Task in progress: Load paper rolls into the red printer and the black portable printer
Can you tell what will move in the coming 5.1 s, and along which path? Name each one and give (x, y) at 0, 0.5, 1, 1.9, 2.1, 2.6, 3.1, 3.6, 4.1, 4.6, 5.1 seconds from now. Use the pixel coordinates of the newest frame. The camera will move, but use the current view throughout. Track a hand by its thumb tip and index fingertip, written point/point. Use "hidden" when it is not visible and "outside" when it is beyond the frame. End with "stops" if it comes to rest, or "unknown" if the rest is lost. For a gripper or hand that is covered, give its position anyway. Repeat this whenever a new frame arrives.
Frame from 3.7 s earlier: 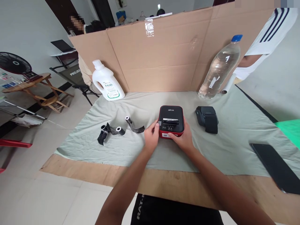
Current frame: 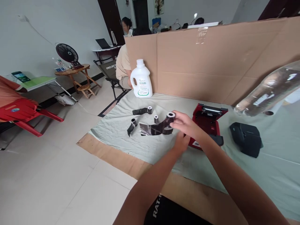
red printer with black lid: (207, 127) (207, 127) (207, 127) (207, 131) (203, 132) (206, 132) (205, 132) (205, 132) (206, 132) (172, 101) (140, 104)
black paper roll with white core: (169, 119) (209, 128) (206, 131) hidden hidden hidden hidden hidden hidden hidden hidden
black paper roll with white core: (149, 110) (149, 110) (149, 110) (149, 110) (149, 110) (149, 110) (150, 108) (149, 129) stops
left hand: (193, 130)/(193, 128) (197, 134)/(191, 123) (202, 143)/(207, 138) (204, 147)/(210, 145) (195, 137)/(194, 122) (194, 134)/(195, 125) (154, 108)/(155, 105) (144, 128)/(153, 131) (189, 139)/(198, 127) (166, 115)/(164, 102) (137, 112)/(137, 106)
right hand: (170, 124)/(169, 122) (210, 125)/(205, 126) (204, 128)/(201, 127) (215, 132)/(215, 127) (213, 132)/(215, 116) (217, 131)/(215, 119) (228, 140)/(218, 129) (229, 139)/(217, 130) (210, 146)/(217, 130) (170, 114)/(180, 97) (140, 113)/(144, 103)

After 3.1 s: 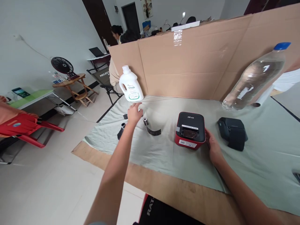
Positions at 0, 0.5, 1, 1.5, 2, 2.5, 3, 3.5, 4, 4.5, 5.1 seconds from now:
red printer with black lid: (190, 130) (190, 130) (191, 130) (155, 103) (129, 108) stops
black portable printer: (232, 132) (232, 132) (232, 132) (232, 132) (232, 132) (232, 132) (228, 130) (192, 138) (191, 140) (191, 144) (192, 143)
black paper roll with white core: (139, 111) (139, 132) stops
left hand: (141, 111)/(143, 108) (132, 132)/(141, 134) (174, 138)/(181, 126) (149, 117)/(147, 105) (126, 117)/(126, 111) (120, 115)/(113, 107) (182, 138)/(187, 133) (182, 136)/(186, 133) (181, 135)/(185, 133) (179, 134)/(184, 134) (179, 135)/(185, 135)
right hand: (210, 136)/(203, 126) (211, 135)/(202, 127) (194, 144)/(201, 127) (153, 116)/(161, 99) (129, 117)/(134, 107) (150, 114)/(150, 110) (220, 130)/(240, 126) (184, 138)/(203, 131) (184, 139)/(202, 131) (198, 135)/(204, 127) (197, 135)/(205, 127)

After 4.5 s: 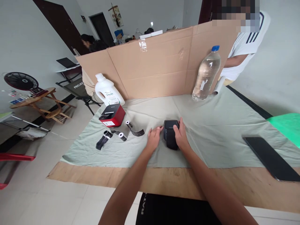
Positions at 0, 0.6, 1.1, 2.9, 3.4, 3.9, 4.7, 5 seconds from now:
black portable printer: (171, 134) (172, 133) (171, 132) (170, 127) stops
black paper roll with white core: (129, 125) (129, 125) (129, 125) (129, 125) (129, 125) (143, 120) (169, 121) (169, 122)
black paper roll with white core: hidden hidden hidden (137, 108) (131, 116) stops
left hand: (160, 127)/(165, 127) (159, 128)/(165, 127) (157, 126)/(165, 128) (140, 111)/(135, 109) (134, 118)/(130, 113) (142, 118)/(141, 118) (155, 122)/(166, 126) (175, 136)/(171, 135)
right hand: (174, 124)/(180, 117) (174, 125)/(180, 116) (177, 123)/(181, 116) (183, 122)/(183, 117) (182, 122)/(181, 117) (181, 122)/(180, 118) (170, 121)/(167, 119) (170, 121)/(168, 121)

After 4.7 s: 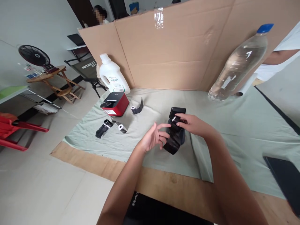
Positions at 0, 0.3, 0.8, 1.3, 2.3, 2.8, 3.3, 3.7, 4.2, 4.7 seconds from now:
black portable printer: (177, 126) (177, 126) (177, 126) (177, 126) (175, 132) (175, 132) (204, 120) (231, 125) (234, 127) (234, 127)
left hand: (158, 122)/(170, 128) (179, 142)/(175, 139) (184, 149)/(182, 147) (183, 147)/(180, 143) (183, 153)/(184, 151) (183, 156)/(185, 151) (191, 169)/(198, 160) (194, 176)/(199, 159) stops
right hand: (177, 123)/(173, 119) (176, 122)/(174, 121) (177, 122)/(175, 121) (177, 122)/(177, 121) (179, 126)/(178, 123) (171, 126)/(178, 121) (198, 119)/(207, 110) (224, 121)/(237, 114) (194, 132)/(196, 123) (196, 135)/(196, 126)

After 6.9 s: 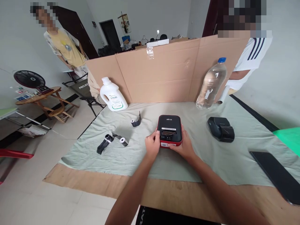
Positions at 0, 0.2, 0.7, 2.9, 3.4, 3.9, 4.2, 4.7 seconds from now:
black paper roll with white core: (135, 122) (135, 122) (135, 122) (132, 119) (140, 117) (170, 130) (165, 133) (164, 133)
left hand: (157, 131)/(161, 129) (157, 132)/(160, 132) (153, 138)/(159, 137) (149, 132)/(151, 130) (147, 132)/(144, 131) (169, 145)/(162, 133) (156, 138)/(157, 129) (155, 136)/(159, 130)
right hand: (167, 144)/(181, 123) (166, 145)/(180, 124) (174, 142)/(181, 125) (123, 124)/(125, 122) (138, 115)/(139, 113) (167, 126)/(171, 123) (164, 131)/(164, 128) (164, 131)/(162, 129)

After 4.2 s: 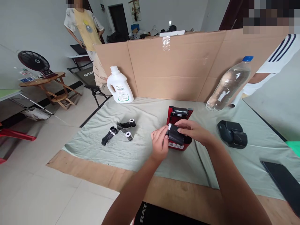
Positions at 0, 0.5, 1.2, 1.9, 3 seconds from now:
left hand: (166, 137)/(169, 127) (165, 135)/(169, 128) (176, 141)/(176, 139) (170, 143)/(175, 141) (165, 125)/(164, 125)
right hand: (177, 130)/(175, 127) (176, 130)/(173, 128) (180, 124)/(176, 122) (189, 116)/(186, 116) (187, 131)/(192, 118)

